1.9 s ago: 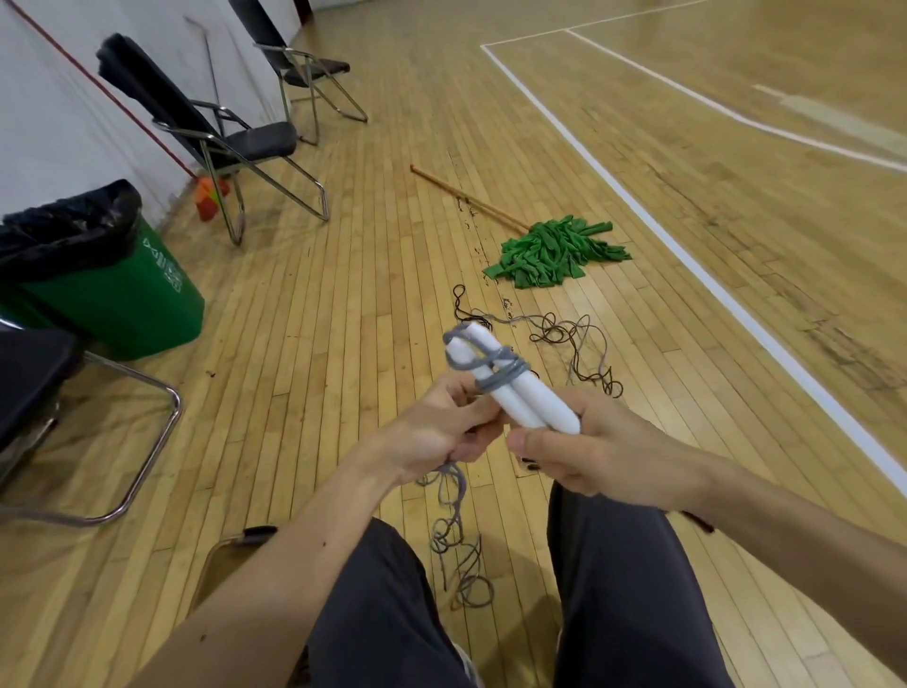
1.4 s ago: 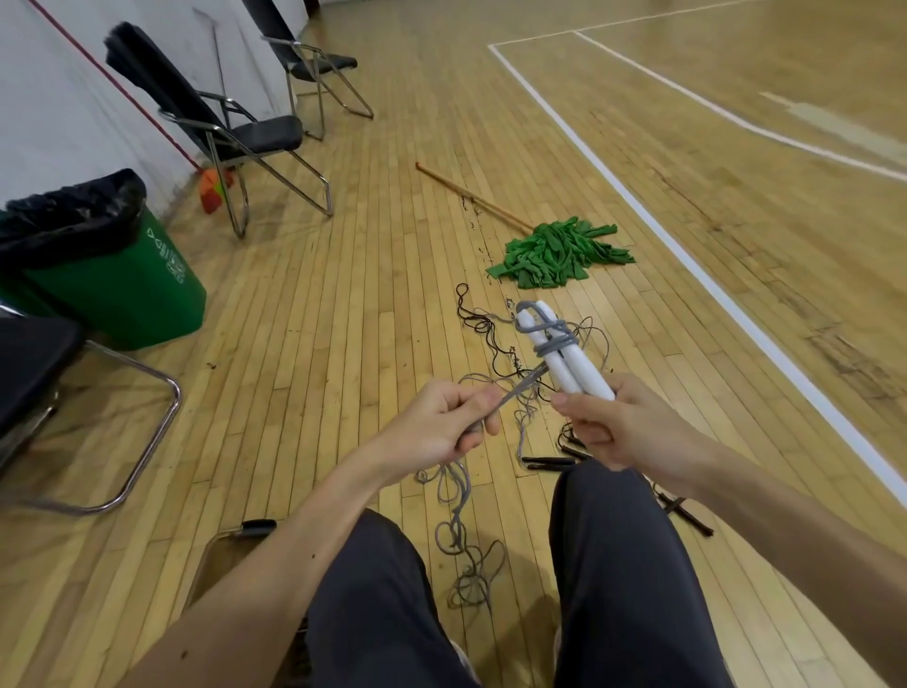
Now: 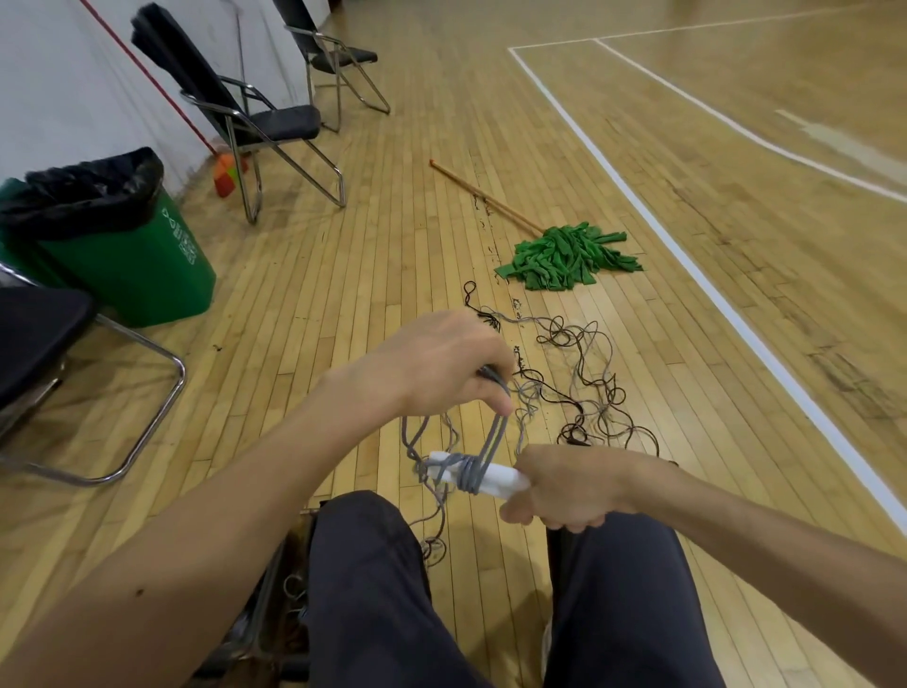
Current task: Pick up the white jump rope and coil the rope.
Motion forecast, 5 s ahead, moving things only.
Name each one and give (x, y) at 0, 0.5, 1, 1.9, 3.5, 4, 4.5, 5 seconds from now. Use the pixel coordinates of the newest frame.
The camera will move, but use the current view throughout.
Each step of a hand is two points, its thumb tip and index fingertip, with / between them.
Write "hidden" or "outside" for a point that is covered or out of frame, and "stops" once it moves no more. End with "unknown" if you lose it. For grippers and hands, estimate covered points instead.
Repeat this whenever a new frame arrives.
white-handled jump rope with gray cord: (473, 474) (463, 489) (473, 408) (541, 362) (480, 531) (477, 482) (507, 397) (538, 377)
left hand: (525, 403)/(502, 387) (496, 404)/(477, 391) (459, 421)/(457, 421) (509, 387)/(499, 433) (525, 450)/(512, 435) (508, 423)/(508, 426) (499, 408)/(501, 419) (520, 404)/(517, 447)
right hand: (506, 512)/(529, 516) (489, 537)/(536, 536) (481, 477)/(520, 475) (538, 405)/(556, 411) (528, 577)/(553, 570) (503, 541)/(549, 549) (509, 475)/(539, 474) (529, 434)/(555, 430)

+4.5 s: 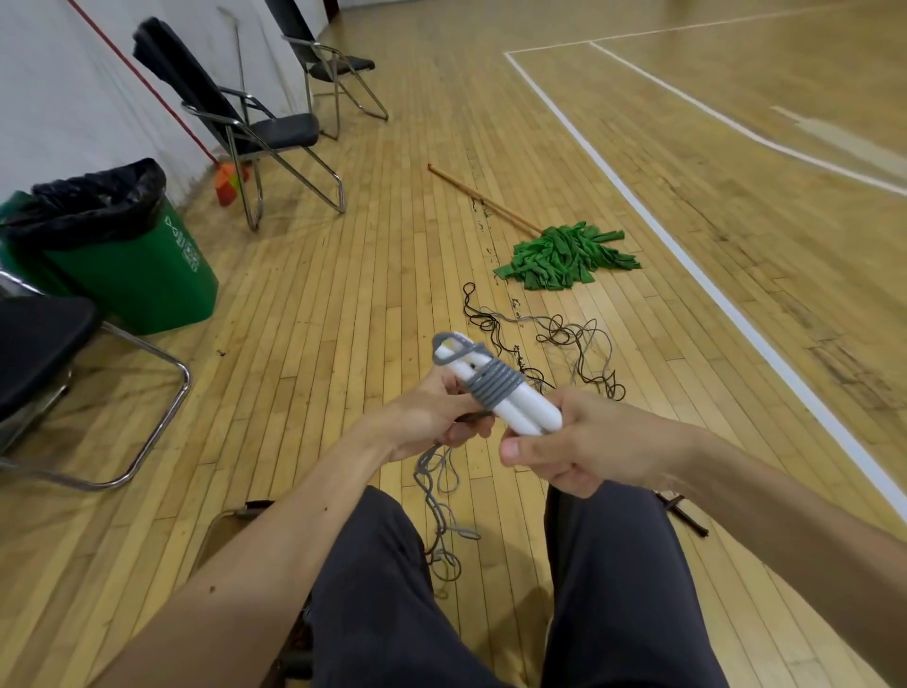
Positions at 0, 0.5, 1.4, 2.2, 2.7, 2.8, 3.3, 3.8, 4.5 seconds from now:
white-handled jump rope with gray cord: (497, 386) (528, 365) (561, 379) (482, 491) (457, 528) (460, 517) (485, 369) (529, 322) (515, 346)
left hand: (492, 399)/(494, 409) (510, 392)/(508, 435) (507, 422)/(469, 443) (514, 410)/(476, 370) (493, 426)/(466, 404) (492, 416)/(468, 401) (486, 389)/(482, 392) (491, 369)/(501, 381) (471, 404)/(467, 405)
right hand: (498, 458)/(527, 457) (519, 420)/(545, 417) (558, 421)/(575, 426) (525, 537)/(534, 530) (506, 570)/(530, 563) (506, 563)/(538, 560) (495, 456)/(492, 455) (528, 393)/(524, 393) (517, 410)/(511, 409)

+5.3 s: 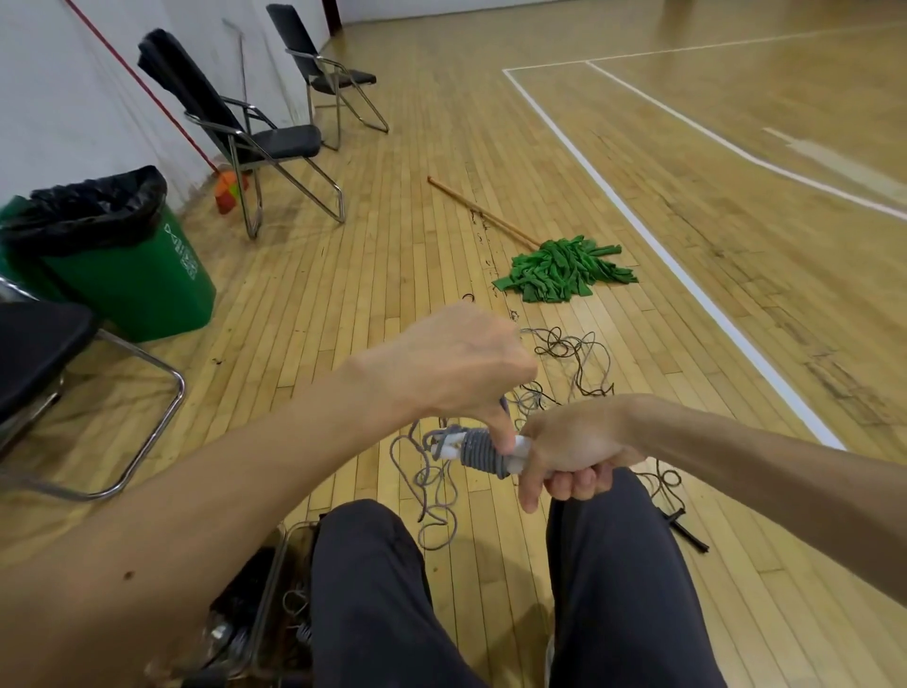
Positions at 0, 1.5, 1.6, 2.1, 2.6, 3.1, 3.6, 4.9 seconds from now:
white-handled jump rope with gray cord: (485, 451) (498, 367) (510, 357) (518, 361) (527, 367) (513, 401) (490, 462) (500, 519)
left hand: (529, 446)/(496, 378) (490, 387)/(510, 401) (494, 391)/(511, 401) (498, 408)/(502, 423) (504, 417)/(486, 417) (511, 409)/(478, 397) (535, 424)/(495, 373) (528, 448)/(500, 439)
right hand: (528, 512)/(532, 493) (487, 424)/(489, 426) (492, 411)/(494, 415) (516, 403)/(514, 413) (532, 402)/(537, 411) (525, 431)/(535, 431) (525, 493)/(549, 491) (551, 540)/(571, 527)

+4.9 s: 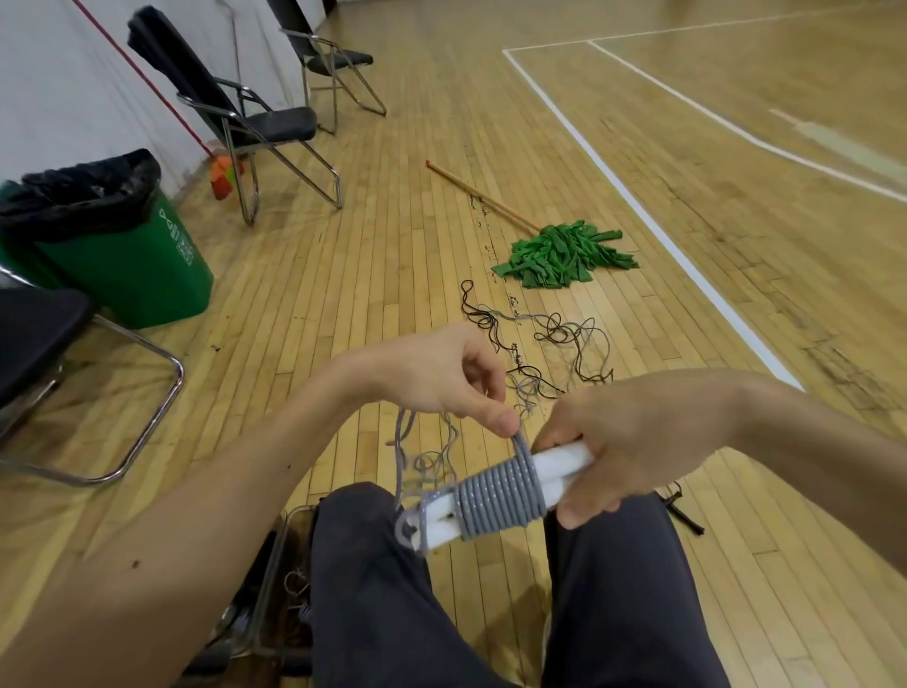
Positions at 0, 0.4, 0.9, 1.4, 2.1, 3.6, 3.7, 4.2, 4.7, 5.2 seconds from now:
white-handled jump rope with gray cord: (497, 496) (477, 365) (505, 337) (510, 357) (542, 353) (444, 478) (454, 455) (485, 454) (512, 383) (518, 384)
left hand: (526, 426)/(498, 418) (485, 383)/(492, 388) (511, 383)/(517, 399) (499, 418)/(492, 416) (481, 366)/(468, 358) (475, 425)/(470, 436) (431, 432)/(435, 437) (469, 456)/(476, 465) (515, 456)/(497, 484) (489, 437)/(471, 452)
right hand: (549, 516)/(569, 504) (507, 416)/(531, 427) (514, 374)/(527, 391) (513, 387)/(520, 404) (535, 381)/(537, 398) (468, 542)/(481, 543) (477, 539)/(487, 536) (508, 521)/(516, 512) (506, 439)/(508, 426) (509, 428)/(517, 411)

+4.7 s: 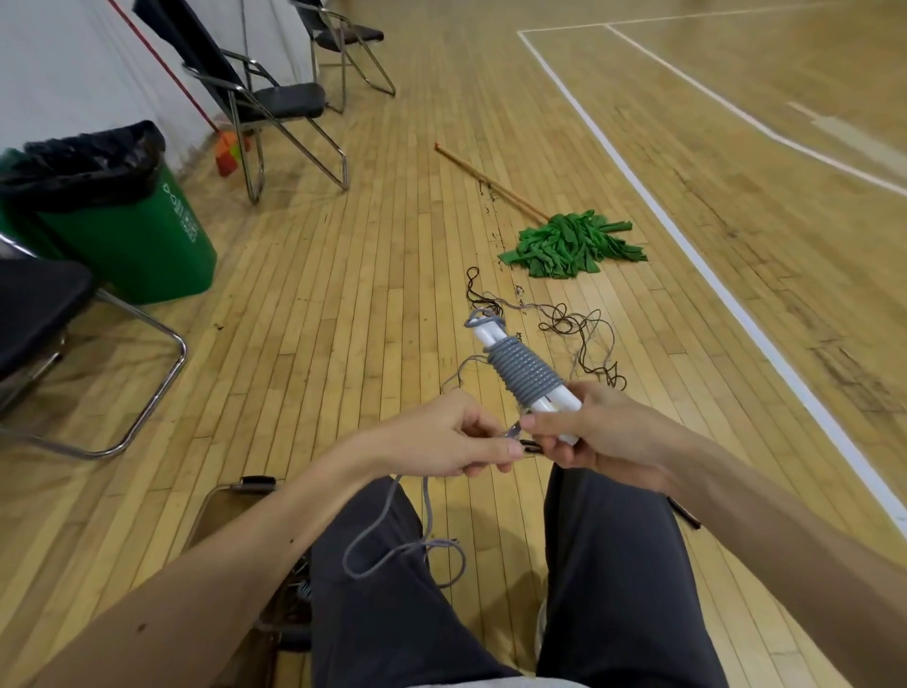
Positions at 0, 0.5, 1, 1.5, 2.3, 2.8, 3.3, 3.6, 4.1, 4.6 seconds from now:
white-handled jump rope with gray cord: (523, 370) (528, 372) (525, 346) (542, 385) (471, 502) (483, 456) (551, 358) (560, 364) (521, 467) (496, 494)
left hand: (523, 444)/(504, 472) (497, 424)/(477, 439) (494, 417)/(487, 447) (484, 395)/(447, 423) (505, 395)/(442, 344) (478, 386)/(416, 404) (507, 425)/(482, 440) (519, 428)/(508, 433) (534, 425)/(499, 405) (519, 434)/(498, 422)
right hand: (515, 427)/(516, 413) (518, 416)/(525, 399) (519, 385)/(545, 350) (545, 423)/(561, 397) (499, 540)/(507, 514) (507, 496)/(510, 481) (545, 409)/(559, 406) (555, 409)/(568, 402) (555, 507)/(576, 500) (545, 539)/(567, 520)

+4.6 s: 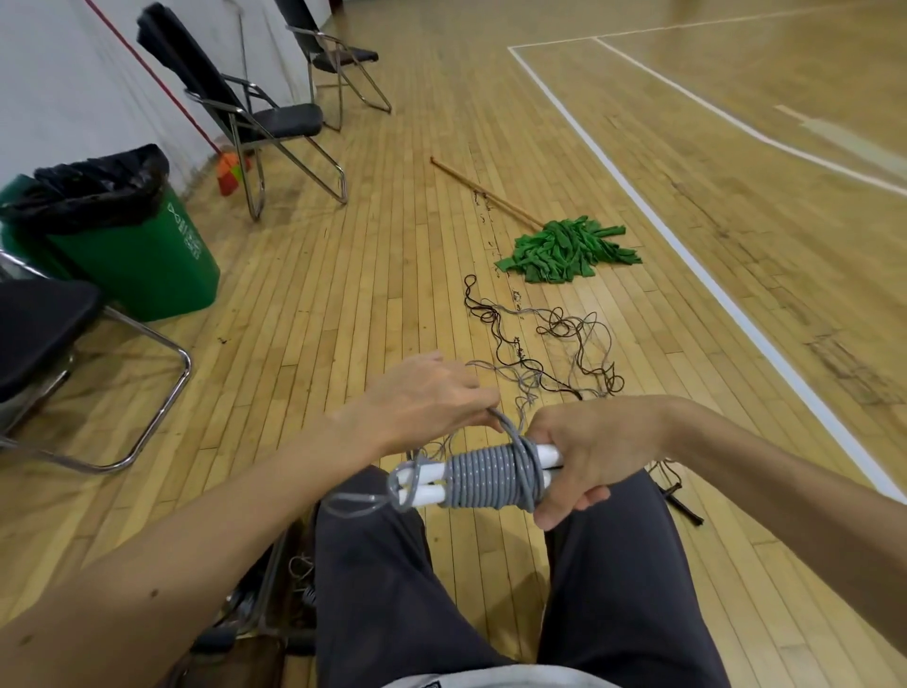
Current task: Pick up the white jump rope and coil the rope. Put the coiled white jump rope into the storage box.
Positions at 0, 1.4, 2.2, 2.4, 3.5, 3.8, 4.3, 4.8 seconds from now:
white-handled jump rope with gray cord: (485, 477) (531, 377) (484, 486) (481, 483) (426, 389) (337, 437) (221, 425) (297, 552)
left hand: (505, 418)/(486, 411) (500, 422)/(474, 424) (498, 400)/(448, 369) (496, 394)/(460, 379) (417, 420)/(432, 415) (336, 466)/(352, 441) (224, 432)/(240, 431) (291, 543)/(305, 556)
right hand: (531, 515)/(553, 498) (553, 418)/(566, 408) (518, 508)/(520, 484) (510, 504)/(516, 487) (454, 407)/(462, 391) (324, 495)/(367, 448) (227, 418)/(264, 438) (296, 538)/(323, 551)

